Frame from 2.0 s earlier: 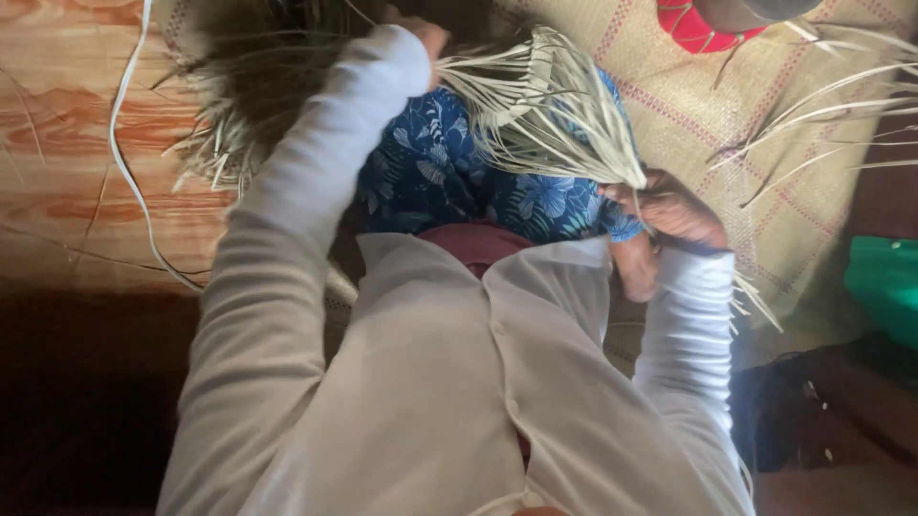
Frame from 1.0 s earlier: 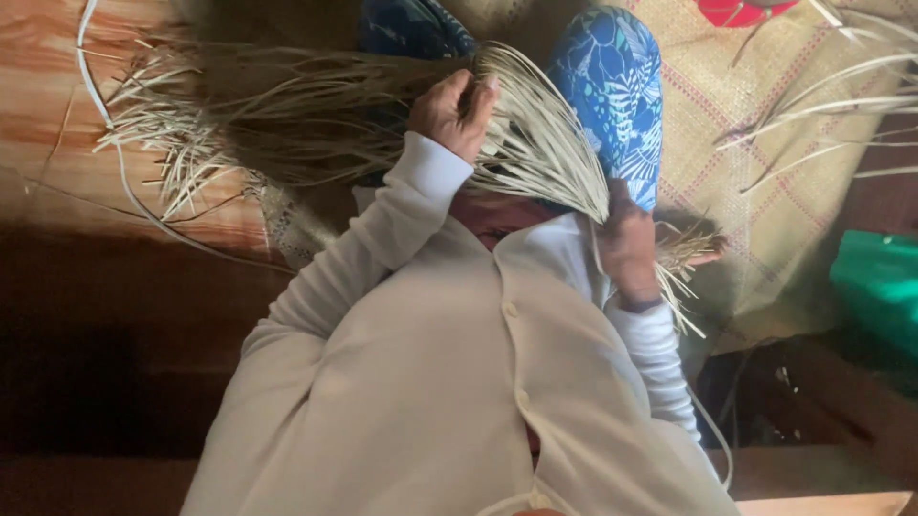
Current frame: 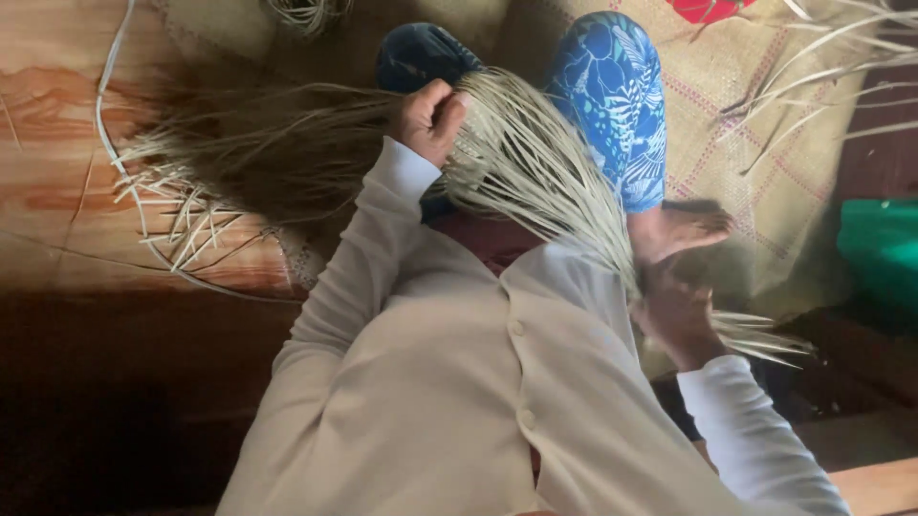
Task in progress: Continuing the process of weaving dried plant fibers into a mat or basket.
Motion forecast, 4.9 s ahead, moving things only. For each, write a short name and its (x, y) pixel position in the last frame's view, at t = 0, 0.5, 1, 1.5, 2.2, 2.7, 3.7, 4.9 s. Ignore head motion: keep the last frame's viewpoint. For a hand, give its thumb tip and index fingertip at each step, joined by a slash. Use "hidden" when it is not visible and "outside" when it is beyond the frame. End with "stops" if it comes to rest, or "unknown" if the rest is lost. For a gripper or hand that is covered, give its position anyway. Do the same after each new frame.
partly woven piece of dried plant fibers: (470, 129) (453, 133) (446, 119) (459, 115) (456, 115) (454, 114) (457, 120) (466, 122)
left hand: (462, 104)/(454, 118) (455, 93)/(445, 116) (441, 117)/(429, 117) (431, 61)/(453, 89) (449, 103)/(456, 92) (434, 152)/(440, 119) (430, 134)/(437, 132) (450, 113)/(450, 122)
right hand: (634, 295)/(655, 263) (463, 167)/(452, 149) (536, 238)/(502, 205) (466, 170)/(470, 170) (453, 160)/(457, 131) (460, 158)/(468, 161) (472, 139)/(499, 85) (515, 196)/(534, 191)

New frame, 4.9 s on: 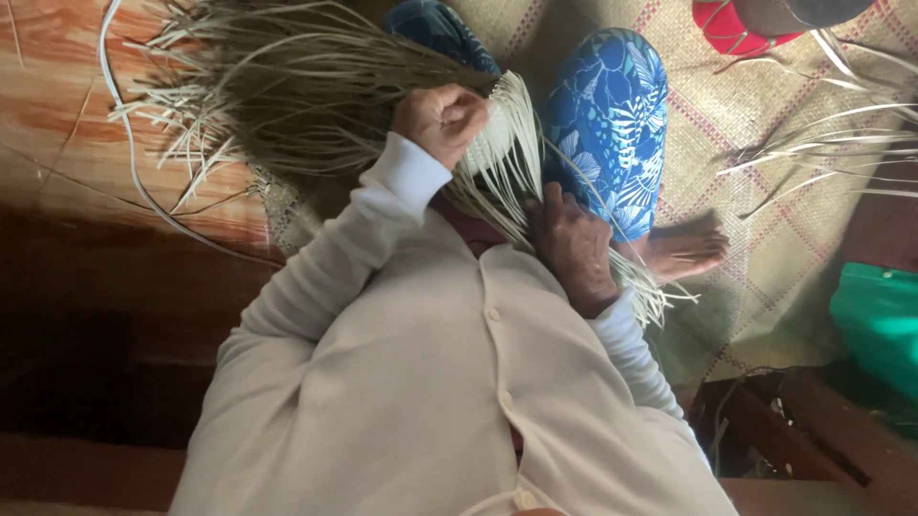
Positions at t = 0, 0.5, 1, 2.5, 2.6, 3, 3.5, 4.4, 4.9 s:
partly woven piece of dried plant fibers: (498, 122) (495, 135) (475, 142) (467, 147) (468, 147) (477, 148) (463, 152) (467, 160) (473, 155)
left hand: (485, 111)/(483, 119) (483, 126)/(478, 117) (466, 130)/(470, 124) (457, 125)/(457, 129) (458, 132)/(456, 125) (477, 137)/(473, 135) (458, 132)/(458, 138) (458, 127)/(455, 127) (454, 146)/(450, 134)
right hand: (534, 203)/(552, 200) (494, 107)/(484, 100) (489, 135)/(487, 124) (482, 128)/(479, 152) (480, 123)/(476, 144) (484, 127)/(481, 114) (476, 151)/(472, 140) (508, 158)/(485, 155) (517, 147)/(496, 150)

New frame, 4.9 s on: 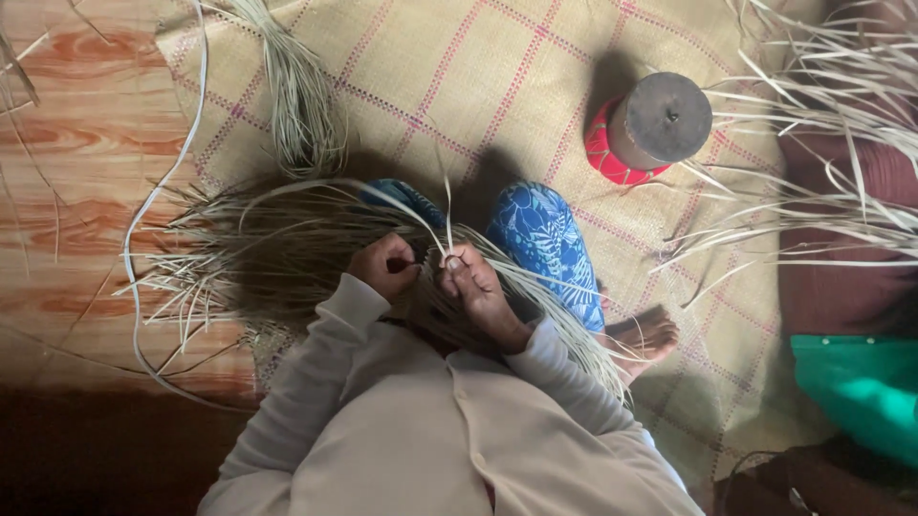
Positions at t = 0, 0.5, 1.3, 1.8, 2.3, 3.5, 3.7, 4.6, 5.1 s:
partly woven piece of dried plant fibers: (429, 272) (424, 266) (415, 260) (418, 256) (420, 256) (416, 258) (419, 256) (419, 257) (419, 265)
left hand: (416, 270)/(413, 262) (418, 261)/(419, 254) (411, 257)/(410, 263) (399, 265)/(405, 259) (414, 262)/(415, 258) (415, 259)/(414, 262) (408, 259)/(411, 260) (411, 265)/(410, 258) (417, 272)/(410, 263)
right hand: (455, 260)/(440, 265) (429, 252)/(425, 250) (428, 257)/(429, 267) (442, 241)/(432, 244) (442, 241)/(433, 244) (433, 255)/(424, 252) (441, 246)/(433, 242) (438, 243)/(430, 239) (416, 251)/(412, 250)

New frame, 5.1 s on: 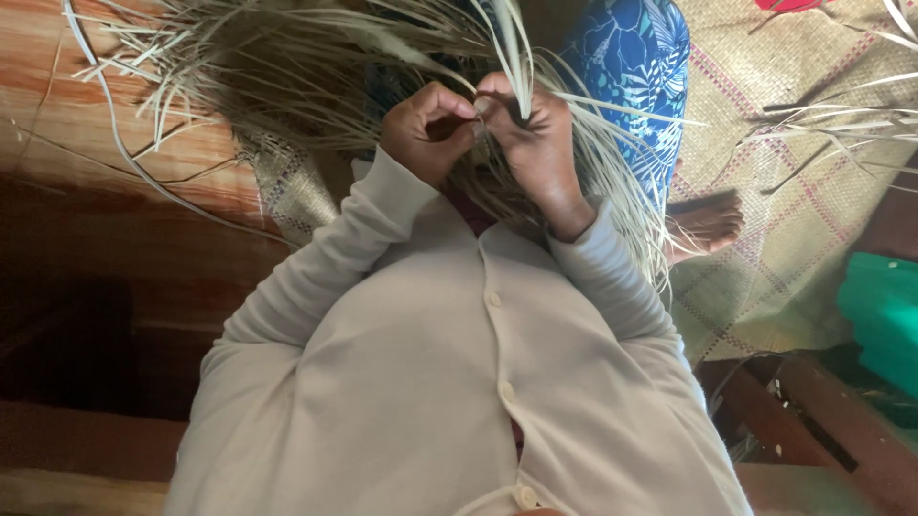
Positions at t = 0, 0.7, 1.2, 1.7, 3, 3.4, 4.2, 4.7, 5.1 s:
partly woven piece of dried plant fibers: (482, 126) (479, 127) (482, 112) (486, 114) (481, 127) (484, 129) (525, 121) (550, 122) (553, 105)
left hand: (474, 133)/(467, 119) (468, 118)/(470, 121) (464, 111)/(466, 112) (451, 126)/(467, 117) (467, 129)/(469, 119) (468, 128)/(472, 122) (495, 132)/(500, 135) (537, 162)/(523, 163) (553, 93)/(541, 104)
right hand: (484, 106)/(478, 104) (489, 132)/(487, 133) (530, 127)/(517, 122) (530, 107)/(514, 115) (483, 120)/(482, 109) (500, 130)/(491, 115) (691, 213)/(739, 211) (636, 52)/(607, 9) (562, 223)/(620, 152)

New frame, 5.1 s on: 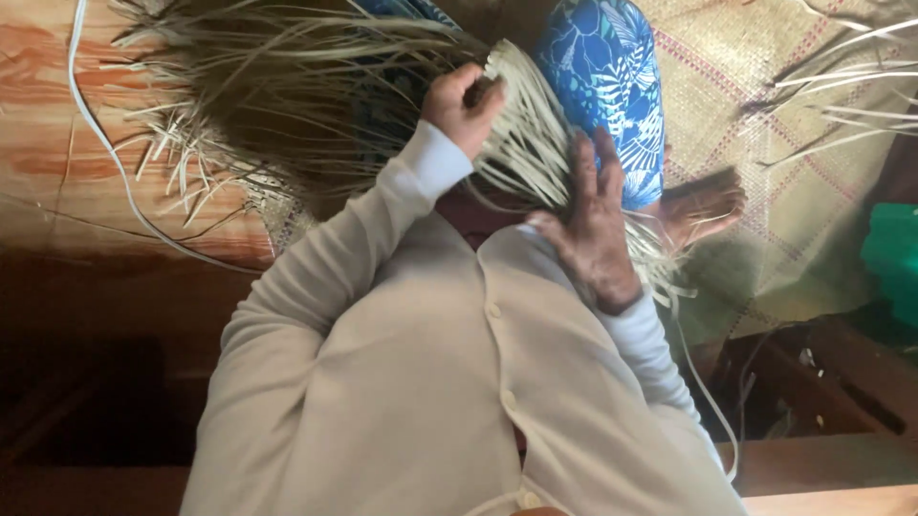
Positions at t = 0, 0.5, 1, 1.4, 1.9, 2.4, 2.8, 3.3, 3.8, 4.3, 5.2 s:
partly woven piece of dried plant fibers: (506, 103) (491, 130) (509, 116) (464, 119) (450, 112) (456, 113) (451, 129) (448, 123) (451, 115) (456, 113) (445, 129)
left hand: (504, 91)/(495, 103) (460, 195)/(440, 168) (59, 47)/(40, 36) (418, 99)/(424, 88) (410, 115)/(415, 112) (452, 125)/(441, 133) (441, 138)/(444, 124) (444, 134)/(442, 130) (432, 123)/(434, 137) (421, 133)/(428, 126) (432, 136)/(432, 128)
right hand: (530, 214)/(575, 137) (584, 186)/(578, 169) (584, 200)/(590, 169) (542, 224)/(591, 129) (475, 180)/(471, 123) (473, 172)/(473, 111) (427, 94)/(437, 85) (447, 115)/(445, 120) (452, 168)/(447, 158) (471, 160)/(467, 176) (447, 120)/(440, 103)

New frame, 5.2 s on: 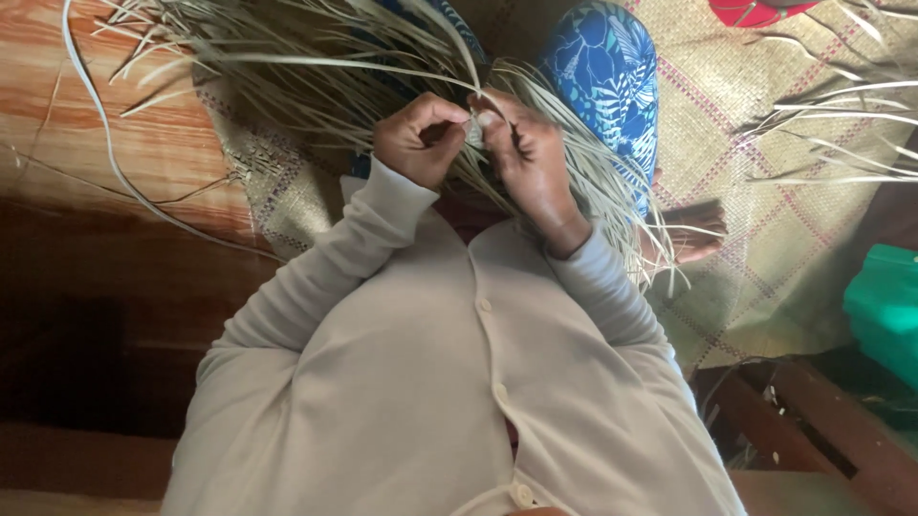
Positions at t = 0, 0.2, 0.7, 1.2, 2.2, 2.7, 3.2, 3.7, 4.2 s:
partly woven piece of dried plant fibers: (478, 126) (474, 129) (484, 118) (480, 118) (479, 125) (477, 124) (486, 115) (497, 115) (494, 123)
left hand: (461, 131)/(463, 123) (452, 124)/(461, 115) (467, 103)/(464, 111) (459, 108)/(462, 101) (472, 128)/(470, 118) (474, 115)/(468, 114) (453, 111)/(465, 109) (483, 118)/(479, 112) (483, 125)/(483, 116)
right hand: (483, 117)/(476, 99) (483, 128)/(479, 118) (509, 131)/(491, 143) (504, 118)/(493, 138) (491, 134)/(485, 118) (490, 156)/(488, 147) (511, 134)/(501, 126) (524, 113)/(517, 108) (503, 120)/(503, 108)

